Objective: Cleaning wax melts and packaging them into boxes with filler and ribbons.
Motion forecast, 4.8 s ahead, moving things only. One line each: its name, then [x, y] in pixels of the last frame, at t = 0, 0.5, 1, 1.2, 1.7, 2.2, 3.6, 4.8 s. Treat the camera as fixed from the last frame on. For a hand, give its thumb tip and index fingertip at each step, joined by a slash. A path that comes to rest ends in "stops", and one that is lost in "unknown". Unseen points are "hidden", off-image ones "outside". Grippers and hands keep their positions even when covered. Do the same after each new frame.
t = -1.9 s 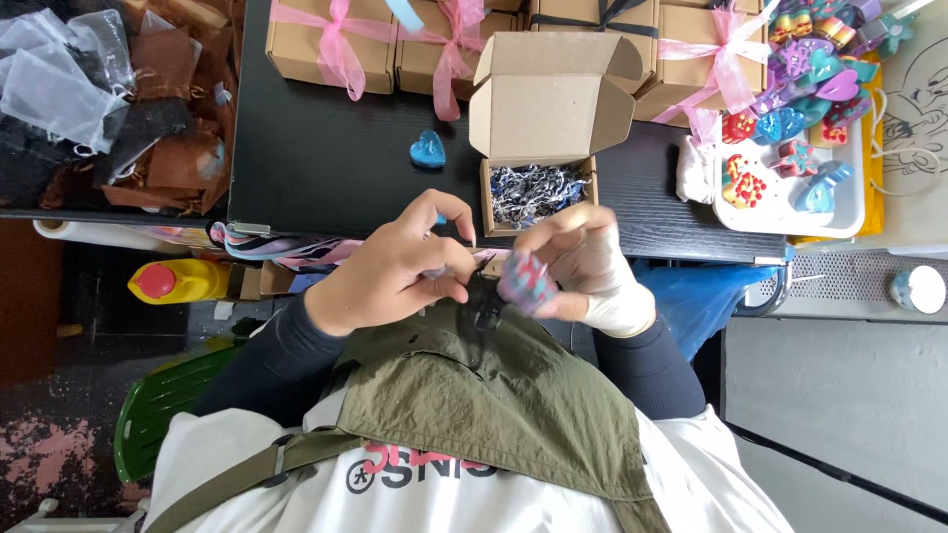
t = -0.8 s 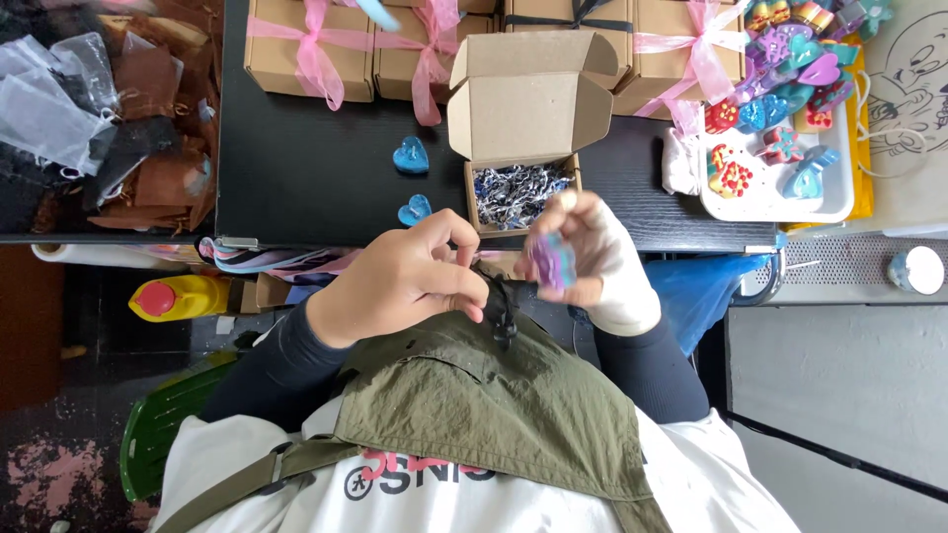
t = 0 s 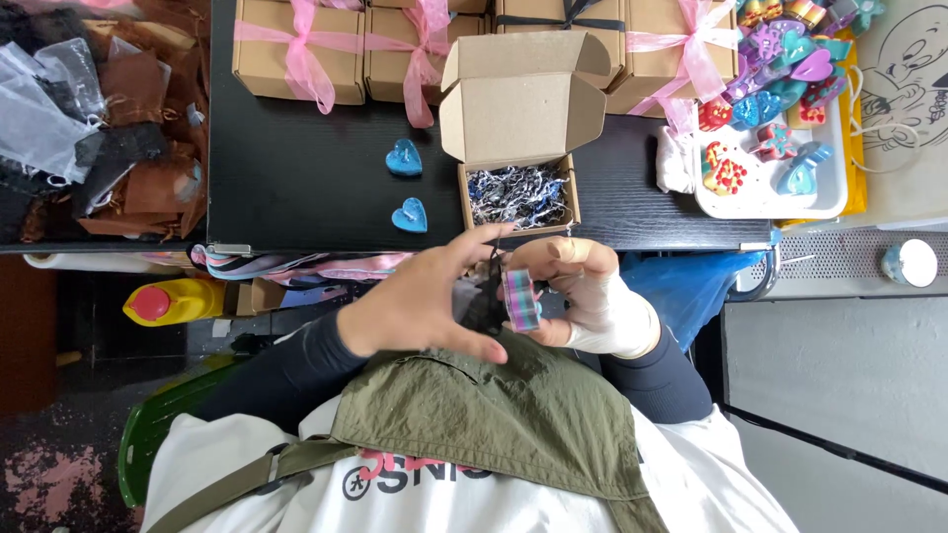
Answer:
striped flower-shaped wax melt: [521, 299] [530, 293] [552, 280] [548, 258] [530, 265] [542, 293] [562, 279] [529, 292]
black organza pouch: [487, 296] [492, 280] [490, 267] [489, 260] [490, 250] [491, 271] [493, 342] [495, 292]
left hand: [502, 360]/[511, 224] [497, 307]/[496, 254] [470, 283]/[484, 228] [466, 270]/[483, 219] [484, 272]/[483, 215] [522, 309]/[501, 275] [482, 315]/[478, 298] [520, 353]/[526, 233]
right hand: [520, 327]/[556, 247] [530, 328]/[570, 239] [544, 320]/[569, 229] [538, 291]/[558, 212] [519, 301]/[545, 225] [532, 323]/[559, 265] [565, 318]/[571, 228] [514, 314]/[558, 258]

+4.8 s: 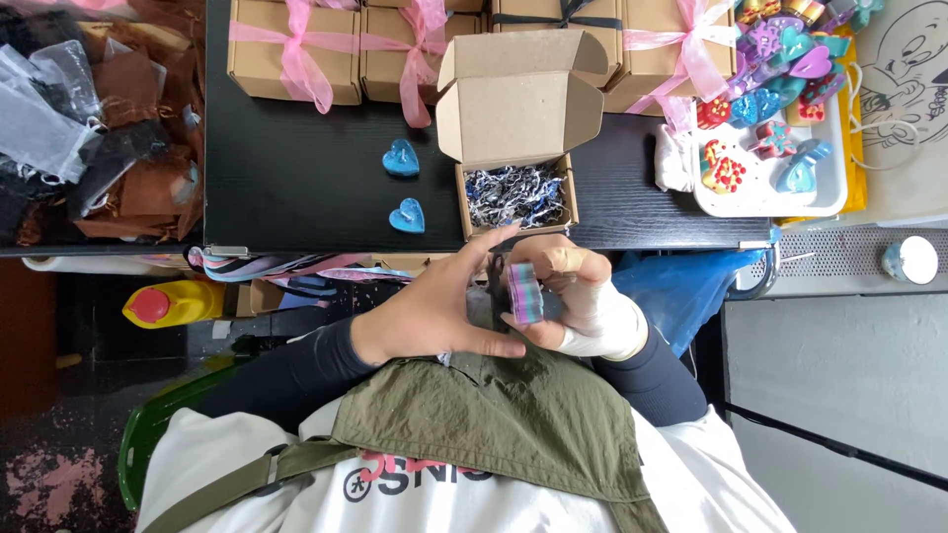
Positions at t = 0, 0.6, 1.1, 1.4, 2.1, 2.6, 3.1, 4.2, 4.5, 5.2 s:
striped flower-shaped wax melt: [524, 293] [558, 288] [504, 325] [514, 300] [566, 282] [534, 260] [517, 278] [509, 271] [498, 266] [500, 261]
black organza pouch: [490, 293] [493, 283] [481, 283] [478, 276] [481, 263] [488, 266] [499, 281] [499, 271] [488, 268] [491, 270]
left hand: [515, 354]/[521, 233] [500, 310]/[500, 267] [501, 321]/[511, 283] [500, 315]/[498, 261] [472, 287]/[478, 242] [471, 276]/[484, 235] [504, 300]/[505, 258] [491, 290]/[500, 253] [508, 289]/[504, 241] [523, 319]/[528, 248]
right hand: [510, 315]/[552, 259] [539, 321]/[588, 238] [515, 349]/[517, 320] [512, 320]/[511, 285] [568, 318]/[601, 239] [532, 291]/[575, 237] [522, 309]/[540, 244] [503, 302]/[539, 263] [489, 304]/[531, 269] [504, 288]/[534, 279]

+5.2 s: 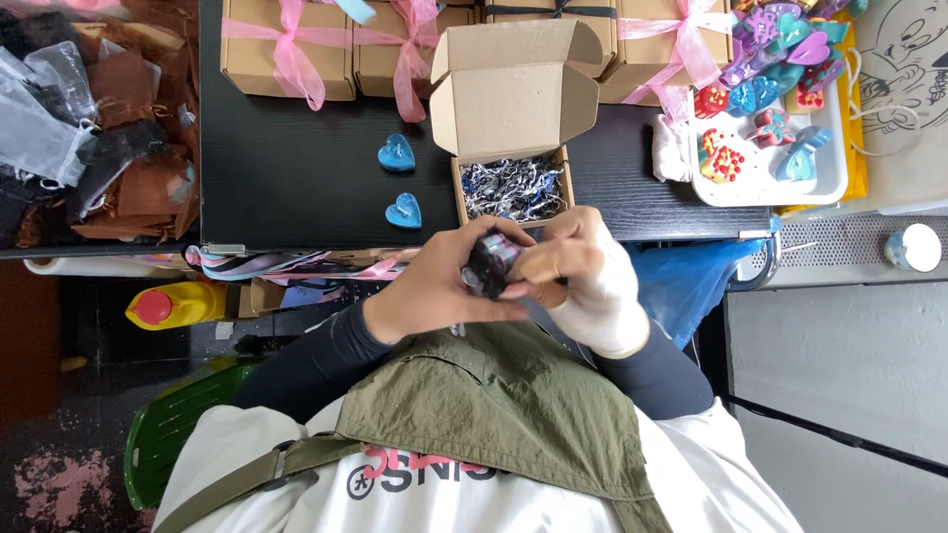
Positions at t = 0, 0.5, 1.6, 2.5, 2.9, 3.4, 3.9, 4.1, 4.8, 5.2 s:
striped flower-shaped wax melt: [499, 256] [517, 288] [465, 272] [549, 185] [527, 207] [536, 220] [530, 219] [533, 218] [543, 217] [542, 215]
black organza pouch: [490, 265] [520, 290] [470, 270] [564, 178] [541, 195] [542, 208] [536, 206] [546, 189] [551, 205] [549, 204]
white organza pouch: hidden [467, 301] [441, 303] [460, 249] [456, 260] [452, 260] [478, 249] hidden hidden hidden
left hand: [523, 314]/[527, 243] [495, 300]/[534, 268] [427, 200]/[480, 199] [490, 226]/[486, 199] [479, 248]/[478, 238] [473, 248]/[474, 240] [503, 236]/[502, 214] [537, 228]/[545, 193] stops
right hand: [503, 283]/[533, 274] [548, 313]/[565, 314] [570, 279]/[604, 242] [550, 195]/[586, 145] [526, 205]/[560, 161] [529, 223]/[554, 172] [537, 207]/[556, 184] [549, 213]/[572, 183] [556, 237]/[587, 220] [541, 238]/[555, 235]

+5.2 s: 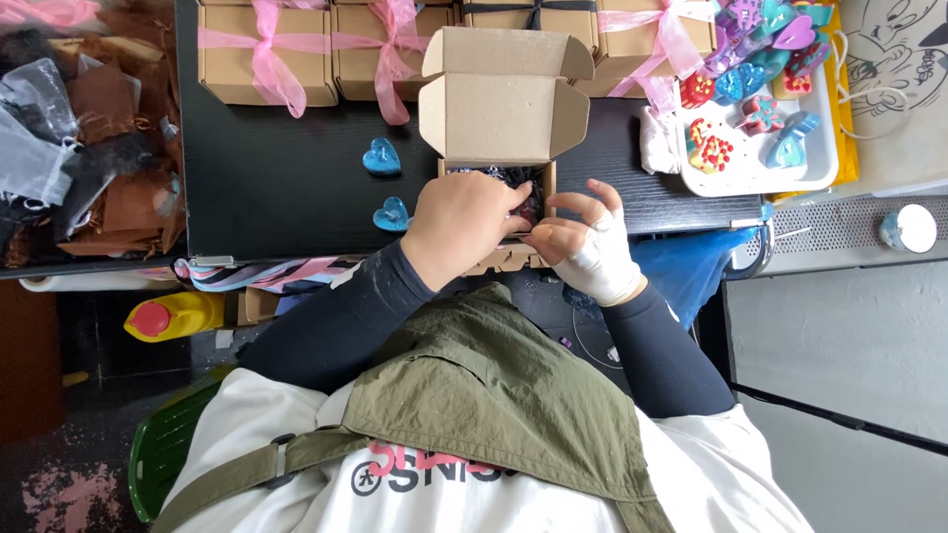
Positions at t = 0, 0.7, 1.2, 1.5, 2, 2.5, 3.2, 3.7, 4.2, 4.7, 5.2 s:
black organza pouch: [526, 203] [529, 198] [509, 211] stops
blue heart wax melt: [391, 215] [391, 215] [391, 215] [391, 215] [442, 261] [523, 262] [442, 329] [523, 297] [553, 294] [543, 296] [518, 279]
white organza pouch: hidden hidden [370, 239] [372, 242] [402, 278] [418, 278] [436, 260] [468, 299] [494, 327] [472, 349] [497, 318]
left hand: [525, 225]/[530, 189] [523, 218]/[532, 190] [418, 242]/[385, 186] [412, 243]/[364, 198] [451, 286]/[442, 222] [444, 240]/[452, 194] [387, 217]/[446, 182] [408, 230]/[446, 212] [462, 291]/[477, 276] [461, 301]/[458, 290] [475, 272]/[462, 258]
right hand: [528, 236]/[540, 232] [534, 238]/[531, 228] [516, 263]/[546, 206] [538, 254]/[575, 211] [505, 265]/[514, 202] [516, 298]/[544, 203] [448, 342]/[434, 317] [519, 336]/[537, 256] [564, 329]/[565, 240] [559, 329]/[555, 262] [525, 310]/[531, 227]

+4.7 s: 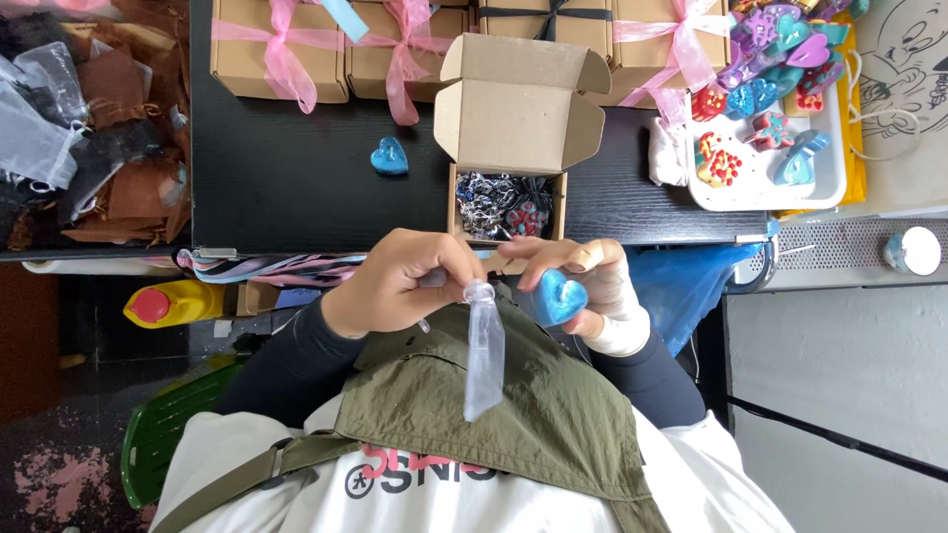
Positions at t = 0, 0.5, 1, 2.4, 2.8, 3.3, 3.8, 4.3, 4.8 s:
blue heart wax melt: [558, 298] [534, 279] [551, 289] [528, 344] [522, 322] [548, 288] [515, 291] [497, 330] [483, 313]
white organza pouch: [483, 348] [510, 318] [488, 329] [501, 286] [486, 289] [495, 279] [501, 287] [506, 310] [504, 301]
left hand: [474, 300]/[471, 288] [488, 271]/[476, 257] [478, 286]/[468, 278] [509, 331]/[525, 291] [493, 331]/[512, 281] [486, 299]/[497, 251] [510, 312]/[518, 281] [502, 335]/[525, 298] [500, 274]/[510, 271]
right hand: [572, 331]/[572, 264] [539, 311]/[549, 228] [579, 301]/[555, 218] [522, 368]/[528, 357] [522, 348]/[517, 320] [535, 316]/[558, 257] [531, 311]/[528, 304] [539, 325]/[548, 299] [548, 322]/[549, 256]

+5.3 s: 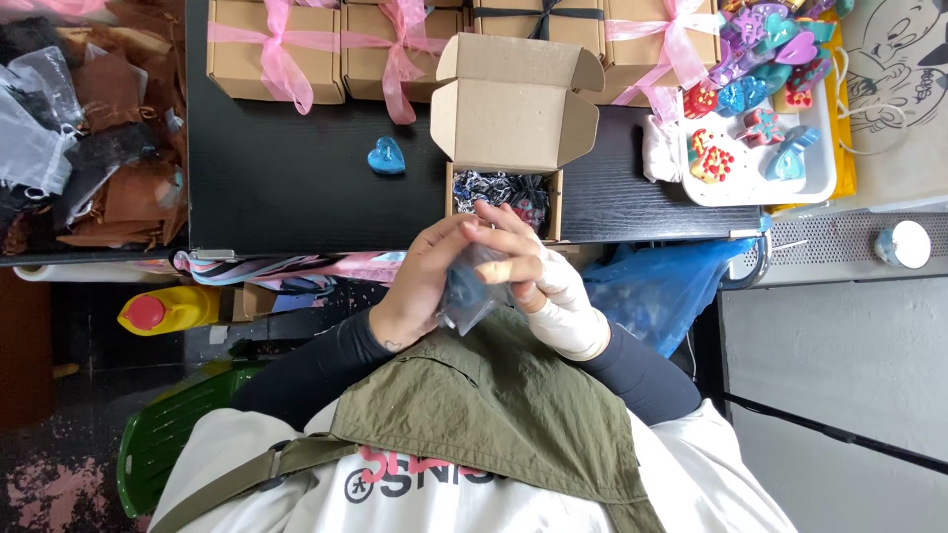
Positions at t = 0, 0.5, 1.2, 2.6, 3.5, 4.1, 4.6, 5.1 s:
blue heart wax melt: [467, 284] [499, 277] [498, 238] [478, 218] [474, 228] stops
white organza pouch: [472, 289] [496, 270] [497, 221] [473, 208] [482, 211] [470, 222] stops
open cardboard box with shredded filler: [507, 167] [507, 167] [507, 167] [510, 170] [506, 173] [501, 176] [503, 196] [525, 188]
left hand: [466, 225]/[488, 226] [446, 215]/[476, 236] [482, 218]/[475, 221] [464, 217]/[459, 206] [477, 248]/[453, 240] [462, 249]/[450, 239] [441, 255]/[421, 247] [464, 265]/[452, 239]
right hand: [523, 291]/[483, 283] [619, 266]/[598, 281] [599, 234]/[570, 170] [493, 215]/[479, 177] [515, 228]/[524, 218] [498, 247]/[512, 225] [482, 305]/[492, 250] [499, 274]/[495, 252]

